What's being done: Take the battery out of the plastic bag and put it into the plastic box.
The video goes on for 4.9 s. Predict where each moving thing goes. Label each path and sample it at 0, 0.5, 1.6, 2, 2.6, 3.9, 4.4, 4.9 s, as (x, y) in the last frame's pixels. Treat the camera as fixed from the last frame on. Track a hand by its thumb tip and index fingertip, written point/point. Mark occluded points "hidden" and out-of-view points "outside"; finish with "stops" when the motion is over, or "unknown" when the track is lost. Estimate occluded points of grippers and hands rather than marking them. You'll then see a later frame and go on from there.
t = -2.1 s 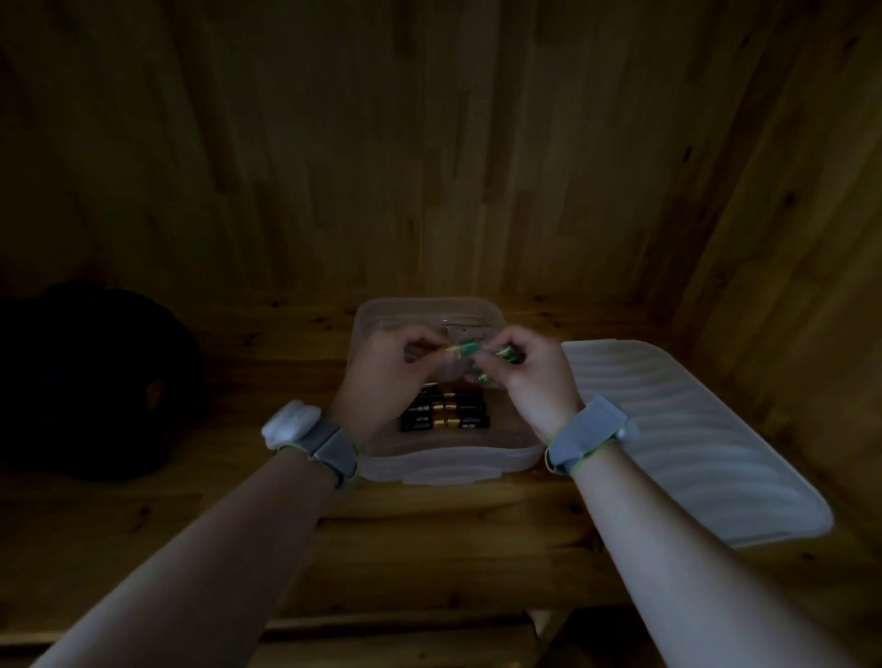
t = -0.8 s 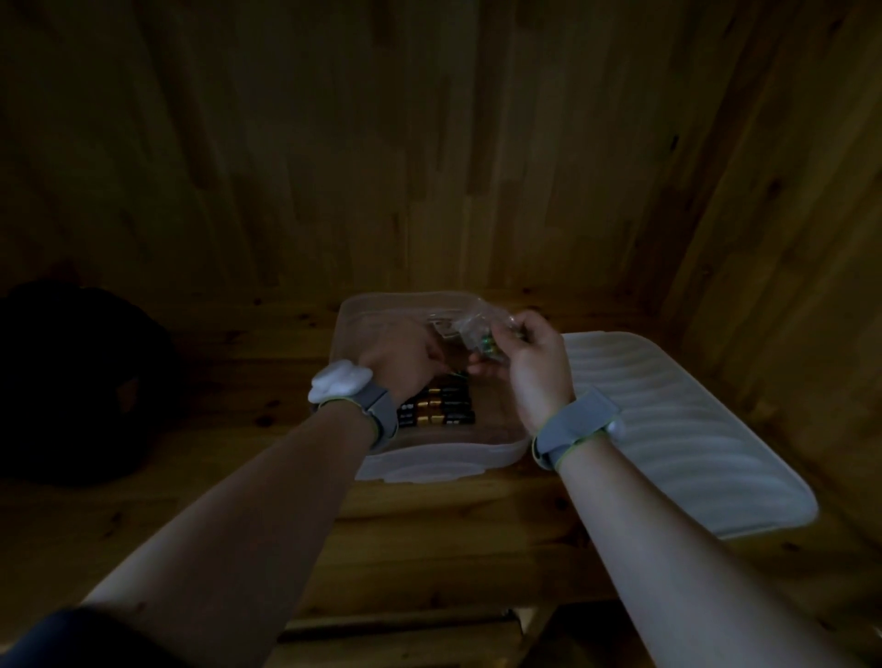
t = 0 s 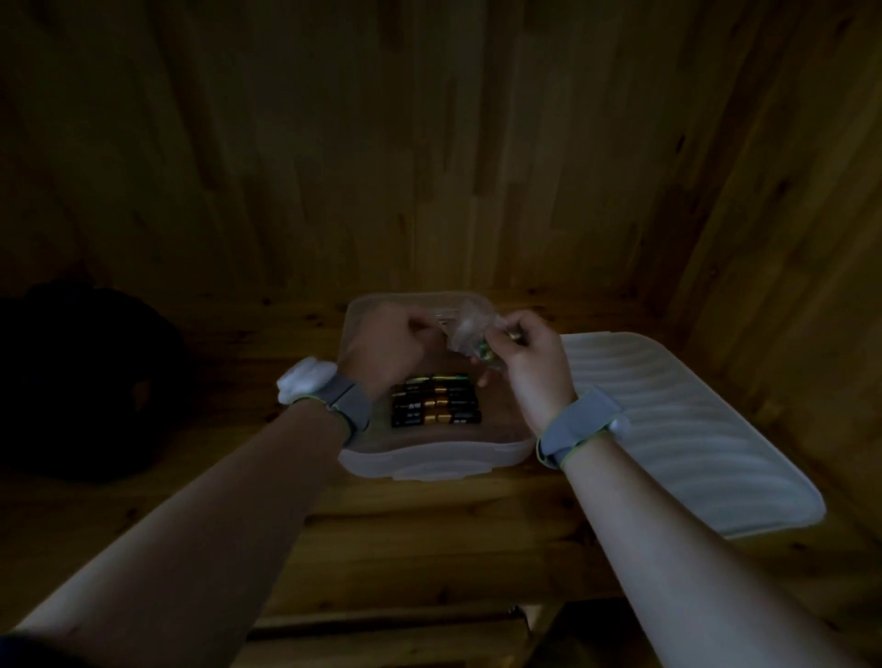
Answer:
green and gold battery: (487, 347) (487, 349) (455, 343) (436, 342) (405, 363) (411, 372) stops
green and gold battery: (485, 355) (470, 365) (461, 365) (456, 366) (481, 347) (474, 355) (458, 358) (449, 365)
small clear plastic bag: (473, 332) (457, 353) (454, 353) (449, 352) (463, 329) (452, 333) (448, 344) (442, 357)
left hand: (426, 330)/(442, 329) (437, 354)/(448, 351) (443, 359)/(437, 340) (430, 340)/(432, 334) (397, 355)/(400, 355) (402, 324)/(421, 318) (432, 353)/(441, 341) (436, 359)/(435, 361)
right hand: (489, 329)/(491, 335) (470, 353)/(471, 337) (465, 354)/(468, 342) (460, 345)/(451, 345) (491, 324)/(485, 335) (478, 338)/(478, 331) (460, 366)/(466, 345) (464, 358)/(463, 347)

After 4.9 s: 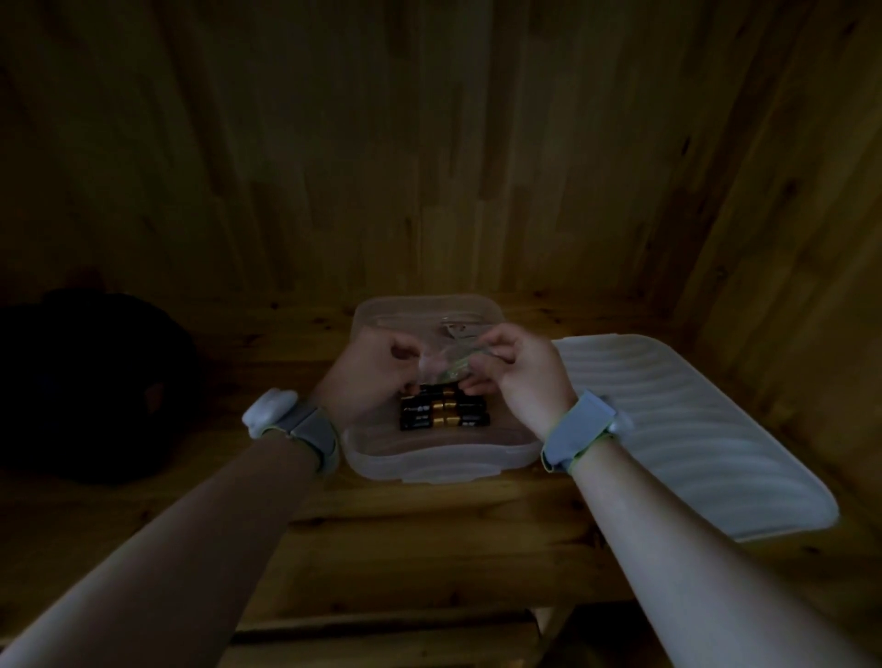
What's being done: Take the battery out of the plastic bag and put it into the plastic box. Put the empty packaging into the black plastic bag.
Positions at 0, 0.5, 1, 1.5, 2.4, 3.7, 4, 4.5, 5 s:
green and gold battery: (458, 368) (435, 333) (448, 347) (459, 370) stops
small clear plastic bag: (451, 359) (466, 343) (492, 316) (493, 319) (487, 320) (404, 308) (399, 313) (369, 309) (317, 292)
red and yellow battery packaging card: (462, 328) (462, 328) (462, 328) (462, 328) (462, 328) (462, 328) (466, 328) (426, 300) (328, 292)
left hand: (445, 362)/(444, 363) (420, 343)/(421, 336) (436, 342)/(441, 340) (452, 360)/(451, 356) (424, 337)/(437, 341) (365, 305)/(377, 313) (359, 311)/(371, 319) (352, 319)/(346, 310) (303, 290)/(293, 292)
right hand: (472, 360)/(472, 350) (491, 338)/(492, 344) (521, 319)/(513, 327) (517, 319)/(511, 330) (508, 322)/(509, 325) (500, 344)/(481, 324) (488, 339)/(471, 309) (468, 287)/(455, 278) (378, 277)/(369, 280)

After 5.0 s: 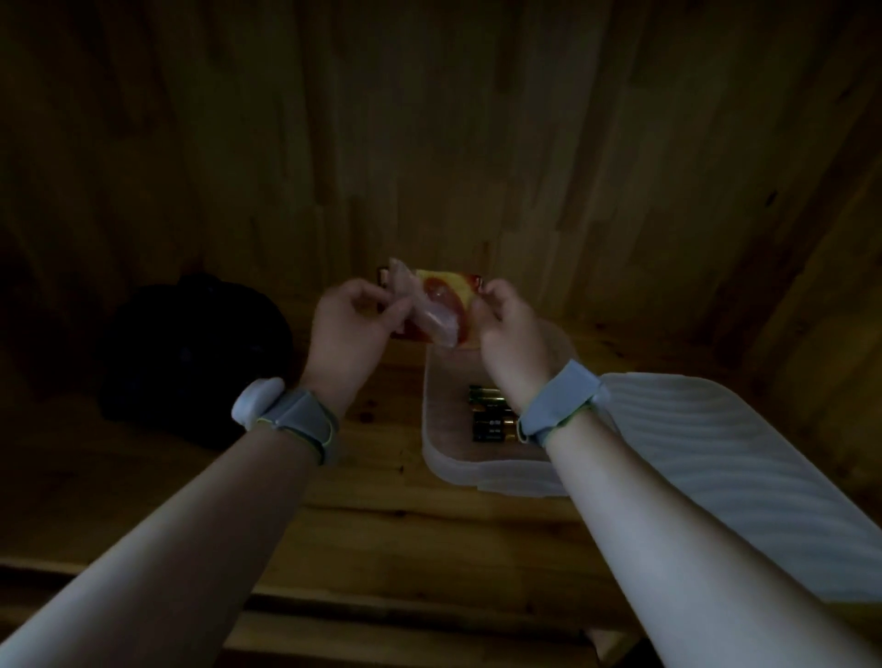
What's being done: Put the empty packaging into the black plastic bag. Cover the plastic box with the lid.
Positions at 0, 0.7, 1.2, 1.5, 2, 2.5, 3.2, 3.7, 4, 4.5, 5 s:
small clear plastic bag: (422, 303) (325, 280) (268, 270) (228, 261) (174, 236) (232, 303) (216, 303) stops
red and yellow battery packaging card: (436, 304) (321, 315) (258, 300) (208, 289) (118, 232) (175, 286) (163, 299) stops
left hand: (410, 299)/(400, 301) (296, 277)/(281, 269) (237, 268)/(209, 247) (200, 268)/(185, 259) (121, 224)/(108, 209) (188, 293)/(191, 289) (371, 321)/(388, 312) (495, 349)/(517, 344) (564, 383)/(579, 364) (666, 433)/(674, 427) (728, 473)/(662, 448)
right hand: (477, 295)/(467, 297) (351, 263)/(333, 285) (264, 301)/(282, 272) (231, 286)/(248, 261) (273, 301)/(258, 265) (297, 314)/(278, 289) (415, 341)/(404, 322) (531, 365)/(527, 336) (584, 380)/(579, 353) (685, 422)/(684, 397) (744, 443)/(756, 425)

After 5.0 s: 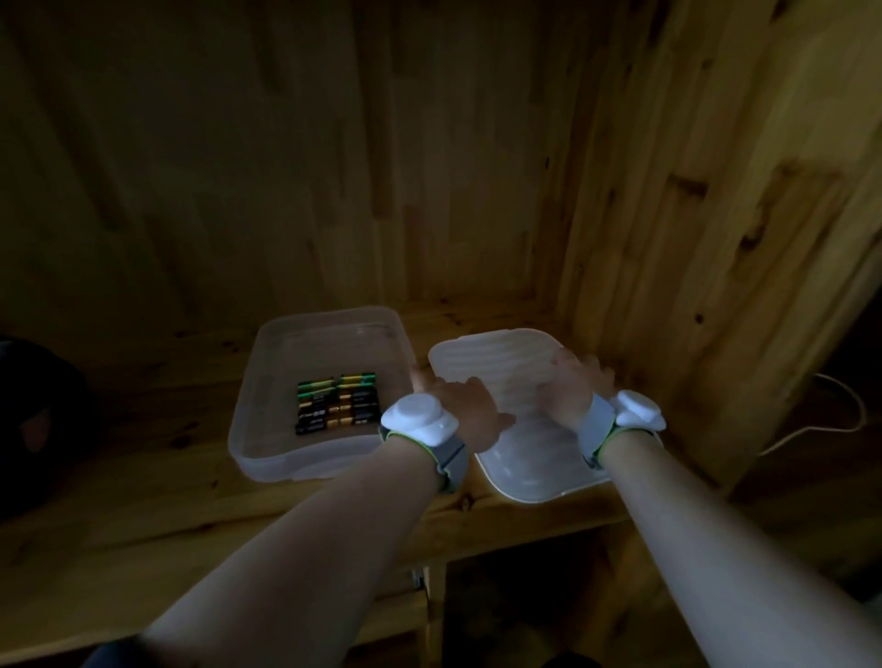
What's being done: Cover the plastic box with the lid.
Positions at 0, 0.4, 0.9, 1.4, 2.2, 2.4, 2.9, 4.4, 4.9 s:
white ribbed plastic lid: (535, 413) (537, 413) (512, 363) (415, 320) (246, 296) (239, 297) (237, 254) (323, 364) (327, 378)
left hand: (513, 404)/(469, 397) (521, 399)/(482, 398) (473, 359)/(465, 304) (360, 307)/(331, 283) (181, 293)/(178, 270) (191, 291)/(196, 260) (233, 285)/(248, 270) (231, 363)/(253, 368) (251, 377)/(260, 381)
right hand: (543, 375)/(556, 358) (551, 383)/(570, 373) (552, 355)/(555, 348) (462, 324)/(464, 309) (245, 403)/(211, 306) (264, 357)/(214, 292) (292, 281)/(285, 248) (399, 354)/(399, 332) (400, 369)/(410, 343)

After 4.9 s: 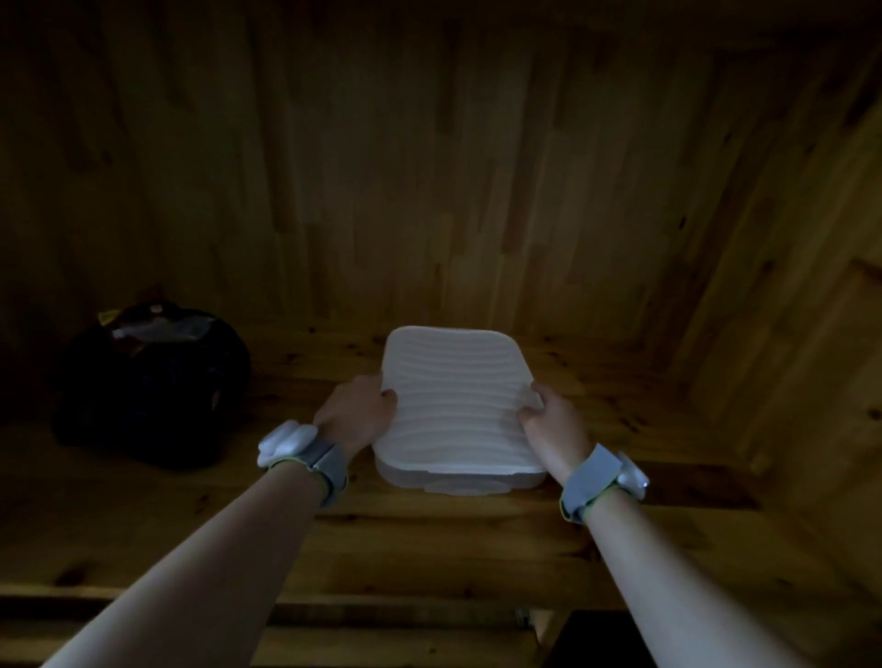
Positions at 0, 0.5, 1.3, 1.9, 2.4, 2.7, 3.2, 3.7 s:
left hand: (391, 385)/(392, 389) (379, 379)/(380, 375) (448, 370)/(418, 342) (450, 361)/(424, 334) (453, 381)/(420, 353) (461, 418)/(424, 378) (458, 418)/(422, 377) (420, 401)/(419, 399)
right hand: (526, 404)/(533, 379) (516, 399)/(516, 394) (482, 371)/(492, 365) (470, 355)/(478, 339) (470, 392)/(482, 363) (467, 424)/(481, 387) (465, 427)/(482, 390) (496, 414)/(498, 390)

